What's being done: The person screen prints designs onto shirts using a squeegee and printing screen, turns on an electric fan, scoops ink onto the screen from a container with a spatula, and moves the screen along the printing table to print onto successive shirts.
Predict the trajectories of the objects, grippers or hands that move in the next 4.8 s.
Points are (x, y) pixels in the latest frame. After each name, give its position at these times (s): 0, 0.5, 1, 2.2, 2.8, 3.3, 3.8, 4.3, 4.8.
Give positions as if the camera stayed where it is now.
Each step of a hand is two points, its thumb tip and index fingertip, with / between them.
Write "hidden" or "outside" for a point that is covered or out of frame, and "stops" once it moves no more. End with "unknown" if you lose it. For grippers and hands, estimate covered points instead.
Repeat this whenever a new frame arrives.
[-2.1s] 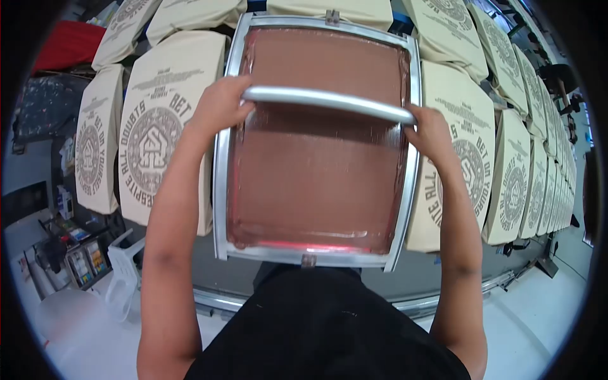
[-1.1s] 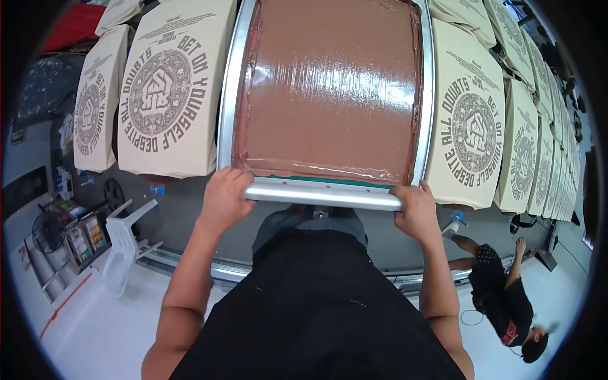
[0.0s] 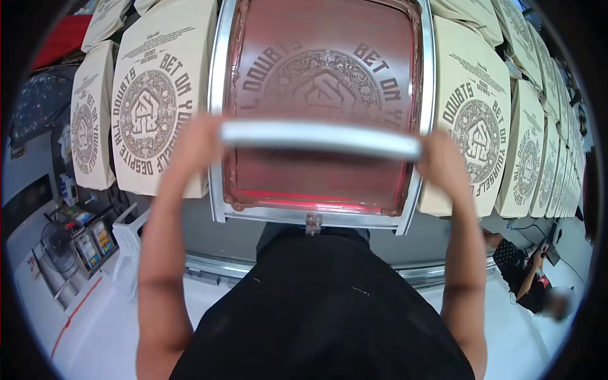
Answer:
aluminum squeegee with green blade: (321, 139) (314, 215) outside outside outside outside (310, 227) (332, 208) (376, 216)
aluminum-framed printing screen: (322, 100) (322, 100) (322, 100) (322, 100) (322, 100) (322, 100) (327, 84) (319, 88) (343, 95)
left hand: (225, 138)/(233, 116) (242, 218)/(245, 205) outside (260, 2)/outside (302, 228)/(293, 230) (316, 238)/(311, 244) (316, 234)/(314, 235) (221, 218)/(224, 215) (226, 204)/(229, 195)
right hand: (423, 153)/(412, 135) (391, 226)/(385, 209) (412, 9)/outside (412, 25)/(400, 9) outside outside (344, 240)/(333, 227) (407, 221)/(412, 204) (445, 223)/(448, 209)

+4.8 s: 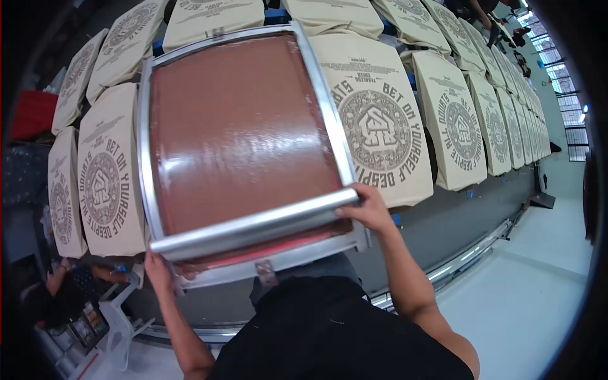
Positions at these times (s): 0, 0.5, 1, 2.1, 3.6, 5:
aluminum squeegee with green blade: (257, 226) (401, 190) (403, 186) (398, 189) (417, 231) (401, 189)
aluminum-framed printing screen: (245, 142) (373, 124) (375, 127) (364, 116) (387, 134) (363, 122)
left hand: (155, 247)/(159, 241) (315, 205)/(304, 198) (318, 202)/(306, 195) (296, 238)/(293, 238) (244, 297)/(248, 303) (301, 285)/(308, 285)
right hand: (339, 212)/(340, 198) (457, 181)/(455, 172) (458, 182)/(456, 172) (452, 184)/(450, 174) (450, 189)/(447, 184) (446, 187)/(443, 177)

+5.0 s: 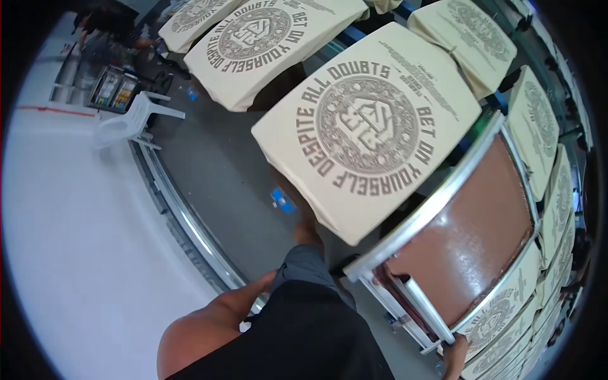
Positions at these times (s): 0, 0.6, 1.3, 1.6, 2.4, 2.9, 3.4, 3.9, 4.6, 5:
aluminum squeegee with green blade: (425, 309) (413, 314) (519, 227) (508, 224) (420, 328) (478, 267) (524, 209) (429, 324) (521, 204) (439, 320)
aluminum-framed printing screen: (461, 239) (459, 231) (447, 232) stops
left hand: (287, 273)/(290, 278) (395, 318)/(418, 304) (501, 189)/(507, 182) (484, 191)/(496, 184) (387, 306)/(400, 301) (454, 230)/(466, 227) (510, 179)/(514, 170) (393, 303)/(408, 297) (505, 173)/(508, 164) (409, 289)/(424, 281)
right hand: (445, 344)/(452, 337) (440, 352)/(444, 343) (523, 265)/(528, 256) (511, 263)/(518, 253) (435, 356)/(440, 346) (484, 304)/(491, 292) (529, 252)/(530, 238) (444, 351)/(447, 340) (528, 245)/(530, 231) (456, 345)/(459, 333)

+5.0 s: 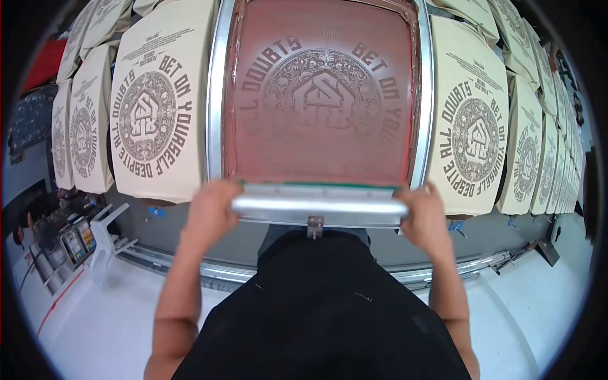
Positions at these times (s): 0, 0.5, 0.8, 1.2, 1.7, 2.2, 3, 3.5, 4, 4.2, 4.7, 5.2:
aluminum squeegee with green blade: (319, 202) (320, 155) (329, 15) outside outside (316, 181) (330, 202) (423, 221) (482, 210) (478, 199) (472, 195) (486, 218)
aluminum-framed printing screen: (321, 97) (321, 97) (321, 97) (321, 97) (322, 100) (326, 84) (322, 88) (403, 111) (461, 128) stops
left hand: (233, 202)/(238, 183) (237, 170)/(242, 150) (253, 17)/(255, 8) (268, 11)/(254, 1) (317, 241)/(317, 245) (319, 239)/(316, 246) (189, 187)/(198, 186) (311, 204)/(308, 188) (429, 200)/(417, 188) (428, 192)/(417, 182) (420, 184)/(408, 172) (458, 225)/(468, 212)
right hand: (413, 209)/(400, 191) (405, 179)/(397, 158) (412, 40)/(400, 23) outside outside (366, 190)/(353, 173) (407, 216)/(413, 201) (478, 235)/(484, 223) (515, 221)/(517, 213) (513, 214)/(515, 204) (506, 211)/(509, 202) (508, 224)/(507, 215)

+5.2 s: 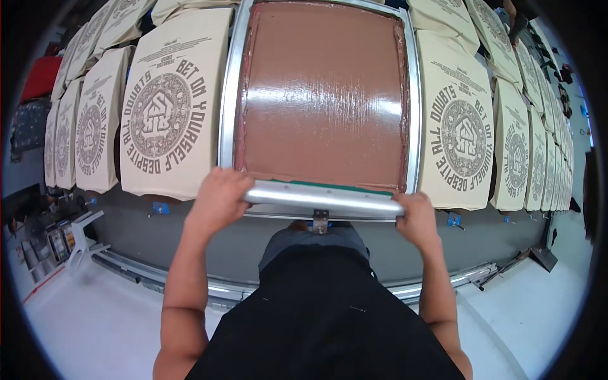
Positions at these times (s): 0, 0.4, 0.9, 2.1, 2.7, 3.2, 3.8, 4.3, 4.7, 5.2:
aluminum squeegee with green blade: (321, 198) (331, 31) (329, 121) (330, 6) (323, 200) (328, 35) (324, 198) (324, 116) (330, 6) outside
left hand: (244, 202)/(250, 183) (257, 33)/(257, 23) (245, 127)/(252, 105) (280, 11)/(275, 2) (249, 214)/(252, 198) (263, 34)/(267, 24) (247, 206)/(253, 187) (248, 125)/(255, 108) (278, 10)/(271, 1) (315, 226)/(308, 233)
right hand: (406, 213)/(398, 199) (407, 53)/(400, 41) (414, 139)/(404, 120) (396, 24)/(388, 15) (399, 215)/(389, 200) (399, 53)/(390, 40) (404, 206)/(393, 192) (401, 138)/(392, 120) (396, 22)/(385, 13) (387, 6)/outside

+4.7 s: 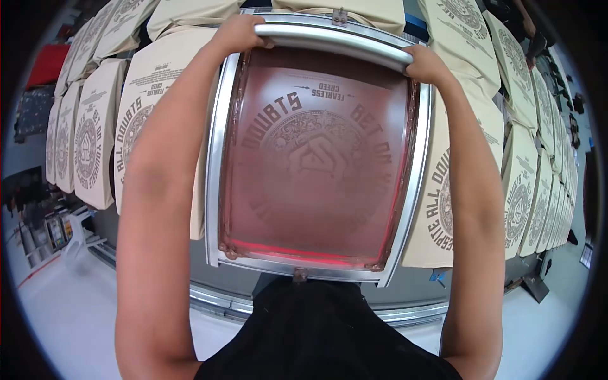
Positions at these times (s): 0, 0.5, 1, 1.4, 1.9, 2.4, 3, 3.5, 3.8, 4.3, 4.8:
aluminum squeegee with green blade: (335, 42) (328, 27) (314, 89) (298, 286) (307, 256) (342, 247) (453, 264) (451, 245) (451, 248) (447, 268) (493, 175)
aluminum-framed printing screen: (319, 149) (319, 149) (318, 149) (321, 142) (318, 158) (336, 160) (447, 184) (443, 186) (446, 188) (454, 181) (454, 181)
left hand: (271, 45)/(265, 31) (291, 289)/(286, 290) (303, 290)/(297, 296) (303, 288)/(300, 288) (217, 272)/(218, 269) (229, 253)/(228, 238) (392, 259)/(389, 246) (395, 239)/(387, 228) (395, 241)/(387, 228) (429, 276)/(434, 259) (465, 166)/(468, 156)
right hand: (412, 69)/(401, 53) (405, 45)/(395, 31) (375, 102)/(355, 83) (332, 301)/(323, 289) (388, 282)/(393, 268) (421, 277)/(426, 260) (491, 274)/(494, 266) (490, 258)/(492, 251) (489, 260)/(491, 252) (486, 273)/(488, 265) (514, 190)/(514, 180)

